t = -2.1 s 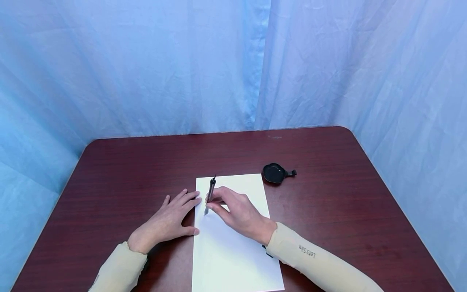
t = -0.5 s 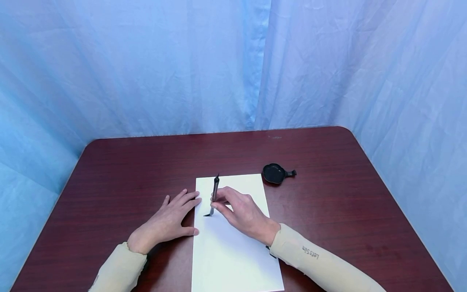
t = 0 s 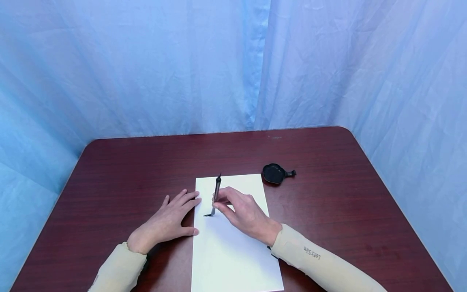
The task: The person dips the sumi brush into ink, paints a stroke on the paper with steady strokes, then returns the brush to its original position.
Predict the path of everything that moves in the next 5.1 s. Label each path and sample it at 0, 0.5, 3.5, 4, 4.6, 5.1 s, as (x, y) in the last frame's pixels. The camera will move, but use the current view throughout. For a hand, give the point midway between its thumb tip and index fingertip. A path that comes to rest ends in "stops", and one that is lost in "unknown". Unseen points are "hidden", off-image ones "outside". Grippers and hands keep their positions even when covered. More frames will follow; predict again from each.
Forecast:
black sumi brush: (216, 194) (218, 194) (229, 193) (231, 193) (234, 193) (235, 193)
right hand: (218, 203) (221, 202) (230, 201) (232, 201) (235, 201) (236, 200)

